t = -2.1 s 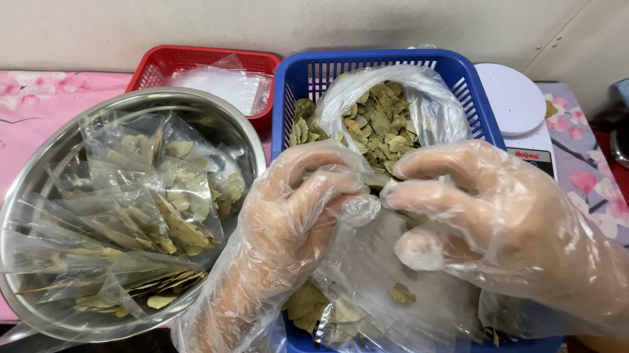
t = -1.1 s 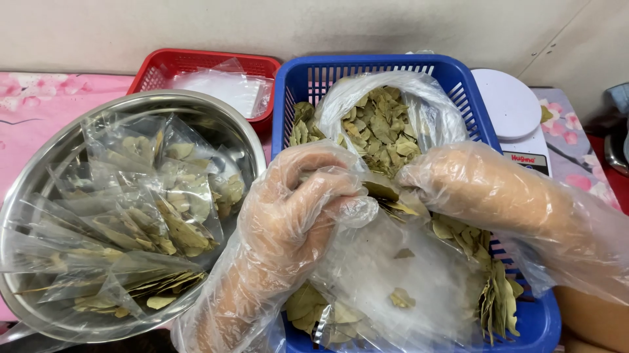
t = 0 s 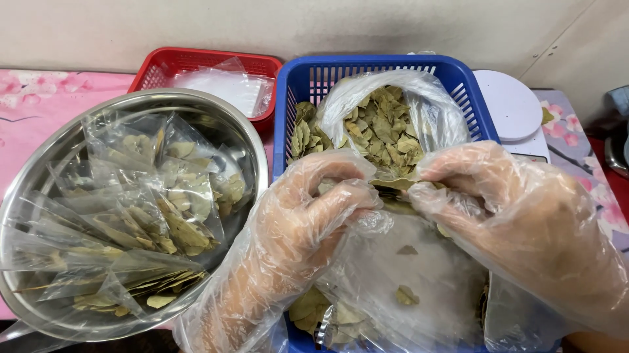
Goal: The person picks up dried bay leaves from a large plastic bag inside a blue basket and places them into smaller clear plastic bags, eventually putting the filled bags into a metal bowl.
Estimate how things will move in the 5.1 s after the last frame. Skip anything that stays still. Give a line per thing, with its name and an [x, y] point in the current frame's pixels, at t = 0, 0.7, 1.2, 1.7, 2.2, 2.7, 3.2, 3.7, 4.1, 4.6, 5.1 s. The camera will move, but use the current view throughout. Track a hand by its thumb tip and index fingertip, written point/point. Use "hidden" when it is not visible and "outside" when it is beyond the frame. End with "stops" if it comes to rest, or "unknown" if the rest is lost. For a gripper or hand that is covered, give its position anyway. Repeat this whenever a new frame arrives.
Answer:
small clear plastic bag of bay leaves: [391, 196] [388, 193] [379, 192] [389, 196] [398, 205] [376, 217] [390, 223] [270, 166] [193, 179] [187, 185] [191, 193]
left hand: [361, 202]/[368, 193] [351, 196]/[363, 192] [348, 198]/[360, 192] [359, 210]/[356, 153] [351, 204]/[366, 191] [347, 207]/[364, 189] [373, 223]/[384, 202] [251, 198]/[235, 189] [194, 200]/[181, 207] [190, 204]/[146, 198] [188, 206]/[161, 175]
right hand: [421, 197]/[427, 174] [417, 205]/[420, 192] [395, 225]/[397, 188] [495, 141]/[445, 164] [433, 163]/[422, 167] [411, 181]/[413, 150] [419, 205]/[421, 191] [416, 168]/[421, 163] [407, 171]/[411, 162] [399, 183]/[399, 174] [398, 191]/[399, 179]

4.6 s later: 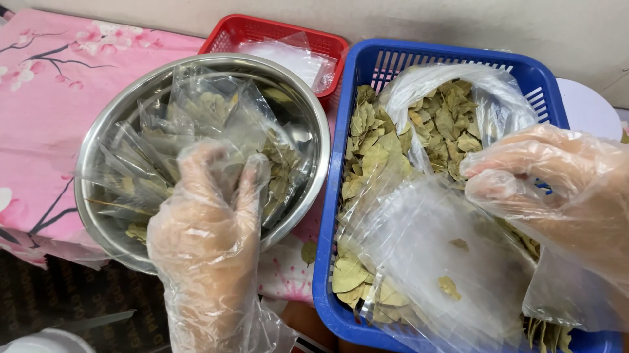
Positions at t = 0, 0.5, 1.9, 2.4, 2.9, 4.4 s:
small clear plastic bag of bay leaves: [255, 147] [263, 154] [260, 168] stops
small clear plastic bag: hidden hidden [479, 185] [470, 144] [429, 119] [492, 147]
left hand: [256, 166]/[218, 153] [256, 167]/[242, 131] [429, 211]/[414, 194] [445, 201]/[431, 205] [414, 115]/[437, 115] [431, 175]/[431, 184]
right hand: [475, 178]/[476, 169] [474, 186]/[475, 174] [513, 150]/[512, 142] [539, 165]/[553, 138] [480, 210]/[489, 185] [572, 136]/[567, 135]

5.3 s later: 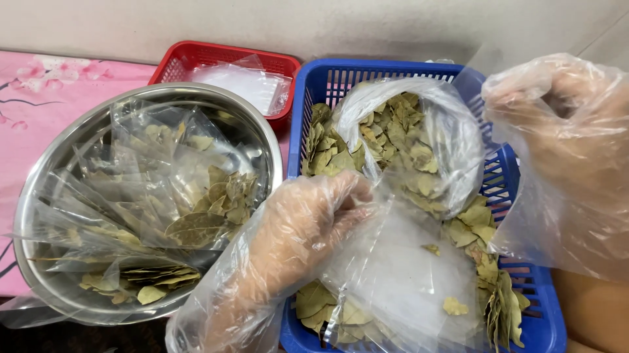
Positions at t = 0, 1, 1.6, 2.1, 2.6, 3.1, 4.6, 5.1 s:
small clear plastic bag: [472, 103] [407, 229] [410, 237] [397, 233] [406, 233] [413, 243] [405, 254] [400, 251]
left hand: [366, 218]/[364, 212] [408, 241]/[405, 168] [382, 228]/[391, 218] [359, 212]/[372, 212] [375, 210]/[392, 200] [360, 207]/[417, 200] [393, 212]/[413, 216] [371, 213]/[404, 212]
right hand: [490, 85]/[502, 104] [412, 229]/[467, 204] [422, 258]/[425, 198] [418, 254]/[428, 205] [426, 203]/[447, 221] [429, 281]/[494, 217] [435, 289]/[450, 210] [437, 231]/[454, 237]

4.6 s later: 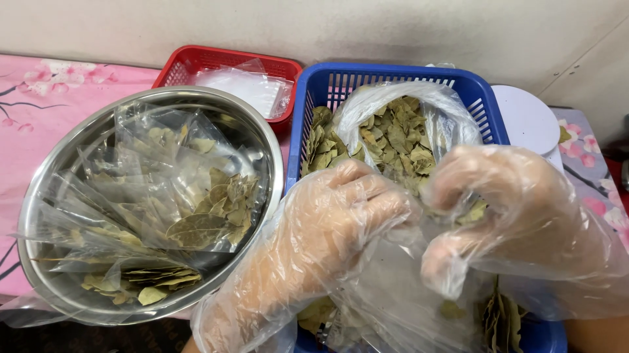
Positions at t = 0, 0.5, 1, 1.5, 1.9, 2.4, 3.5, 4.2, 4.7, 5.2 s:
small clear plastic bag: [403, 255] [397, 252] [402, 248] [405, 250] [395, 255] [398, 261] [389, 256] [393, 257] [389, 264] [381, 262]
bunch of dried bay leaves: hidden hidden hidden [420, 187] [436, 162] [468, 191] [408, 196] [403, 204] hidden hidden
left hand: [391, 213]/[411, 217] [369, 214]/[402, 214] [379, 211]/[389, 219] [380, 222]/[398, 219] [373, 212]/[397, 213] [382, 213]/[392, 219] [383, 211]/[390, 212] stops
right hand: [432, 290]/[447, 212] [434, 233]/[451, 239] [433, 157]/[417, 150] [418, 218]/[394, 160] [427, 170]/[416, 154] [525, 154]/[464, 157] [417, 199]/[398, 207] [437, 191]/[432, 183] [421, 222]/[406, 190] [426, 210]/[419, 152]

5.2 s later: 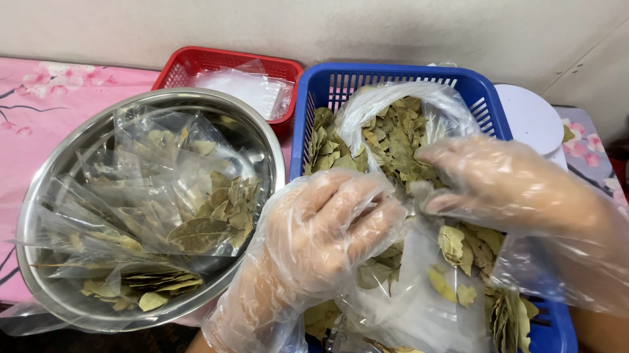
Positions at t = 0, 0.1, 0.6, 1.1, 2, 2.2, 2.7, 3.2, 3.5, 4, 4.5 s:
small clear plastic bag: [385, 260] [385, 262] [385, 259] [389, 267] [400, 269] [400, 269] [399, 262] [399, 262] [394, 262] [384, 262] [387, 265]
small bunch of dried bay leaves: hidden [418, 184] [419, 181] [444, 197] [436, 211] [433, 226] [418, 233] hidden hidden hidden hidden
bunch of dried bay leaves: hidden hidden hidden hidden hidden hidden hidden hidden hidden [417, 190] [452, 180]
left hand: [390, 212]/[395, 206] [383, 209]/[394, 206] [384, 207]/[391, 206] [394, 221]/[395, 217] [396, 231]/[397, 224] [389, 228]/[396, 219] [382, 224]/[397, 217] [385, 230]/[391, 217] [387, 225]/[391, 214] [383, 215]/[389, 210] [392, 224]/[394, 217]
right hand: [428, 210]/[420, 153] [426, 228]/[406, 157] [418, 198]/[403, 178] [450, 196]/[441, 169] [428, 225]/[434, 200] [420, 234]/[429, 210] [435, 198]/[415, 194] [427, 218]/[424, 227] [443, 163]/[436, 160] [428, 225]/[402, 179] [432, 201]/[420, 184]

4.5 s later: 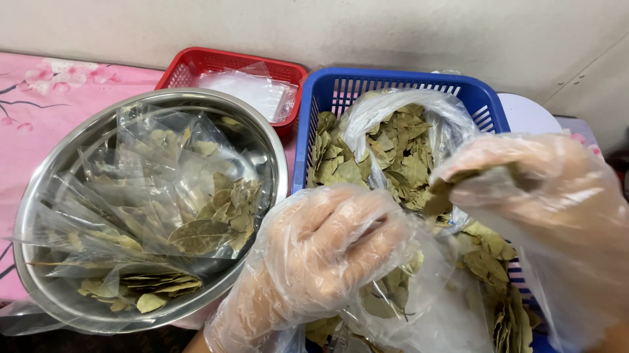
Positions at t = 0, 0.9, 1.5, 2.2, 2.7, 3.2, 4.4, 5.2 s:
small clear plastic bag: [396, 275] [408, 278] [414, 276] [408, 275] [406, 268] [421, 216] [392, 214] [285, 162]
bunch of dried bay leaves: [457, 188] [452, 214] [431, 220] [425, 245] hidden hidden hidden hidden
left hand: [402, 233]/[403, 226] [410, 252]/[408, 240] [408, 243]/[408, 236] [409, 251]/[408, 242] [402, 223]/[407, 217] [393, 214]/[402, 172] [363, 181]/[395, 199] [264, 166]/[264, 167]
right hand: [437, 209]/[425, 191] [434, 220]/[429, 226] [452, 199]/[445, 166] [444, 248]/[438, 241] [474, 271]/[431, 228] [462, 211]/[463, 188] [452, 221]/[431, 172] [442, 220]/[447, 126]

